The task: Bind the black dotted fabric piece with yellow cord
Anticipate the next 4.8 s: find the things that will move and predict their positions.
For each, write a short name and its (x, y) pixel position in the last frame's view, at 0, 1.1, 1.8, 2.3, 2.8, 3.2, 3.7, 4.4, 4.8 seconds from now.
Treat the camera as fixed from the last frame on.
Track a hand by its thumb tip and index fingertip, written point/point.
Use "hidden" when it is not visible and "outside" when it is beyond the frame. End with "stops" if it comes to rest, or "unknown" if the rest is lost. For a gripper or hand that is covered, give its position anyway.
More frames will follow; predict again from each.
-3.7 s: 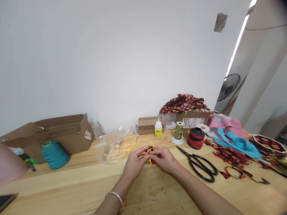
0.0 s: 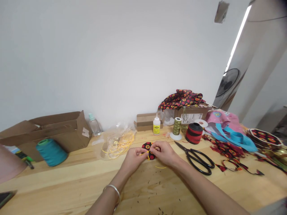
right hand: (152, 149)/(150, 151) (151, 149)/(150, 151) (152, 147)/(150, 149) (151, 148)/(149, 150) (151, 149)/(148, 152) (148, 154)/(145, 156) (148, 155)/(150, 158) (152, 149)/(151, 154) (152, 148)/(153, 155)

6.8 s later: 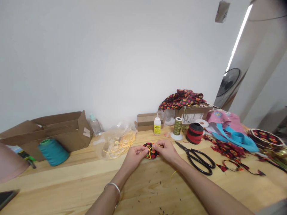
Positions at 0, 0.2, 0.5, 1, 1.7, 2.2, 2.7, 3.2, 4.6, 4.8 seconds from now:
right hand: (153, 146)/(155, 152) (153, 147)/(155, 153) (153, 146)/(155, 151) (150, 151)/(145, 151) (150, 151)/(144, 149) (151, 150)/(148, 150) (152, 149)/(150, 150) (152, 149)/(150, 154) stops

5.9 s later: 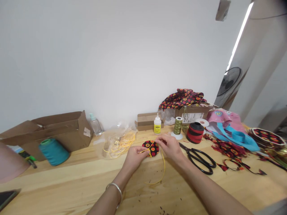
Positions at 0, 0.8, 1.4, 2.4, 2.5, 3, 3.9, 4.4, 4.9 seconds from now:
right hand: (157, 140)/(156, 143) (150, 148)/(148, 149) (151, 147)/(150, 152) (153, 144)/(151, 147) (152, 145)/(151, 147) (152, 145)/(150, 148) (151, 148)/(150, 151) (152, 146)/(151, 150) (152, 147)/(153, 150)

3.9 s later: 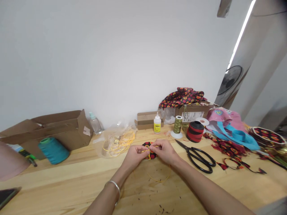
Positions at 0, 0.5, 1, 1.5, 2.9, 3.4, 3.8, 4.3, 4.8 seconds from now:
yellow cord: (149, 151) (149, 152) (149, 151) (151, 148) (149, 150) (157, 147) (151, 150) (150, 149) (150, 147)
left hand: (151, 151)/(151, 153) (150, 151)/(151, 152) (150, 149)/(151, 151) (150, 148)/(150, 151) (148, 147)/(147, 137) (148, 148)/(147, 140) (149, 148)/(149, 145) (150, 150)/(150, 148) (149, 148)/(149, 146)
right hand: (151, 147)/(150, 150) (152, 145)/(151, 149) (151, 145)/(152, 149) (155, 148)/(148, 144) (149, 147)/(147, 152) (177, 127)/(176, 145) (150, 151)/(150, 152) (156, 146)/(154, 148) (157, 139)/(156, 141)

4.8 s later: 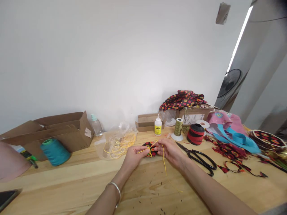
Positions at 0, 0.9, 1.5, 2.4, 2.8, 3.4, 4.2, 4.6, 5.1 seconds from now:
left hand: (149, 150)/(150, 148) (148, 149)/(150, 148) (150, 150)/(151, 148) (151, 151)/(152, 149) (151, 150)/(152, 150) (148, 148)/(149, 150) (151, 152)/(153, 153) (151, 152)/(153, 154) (151, 151)/(153, 150)
right hand: (158, 142)/(157, 143) (152, 146)/(152, 146) (153, 147)/(152, 150) (155, 143)/(154, 146) (154, 144)/(153, 147) (150, 149)/(146, 149) (153, 147)/(152, 152) stops

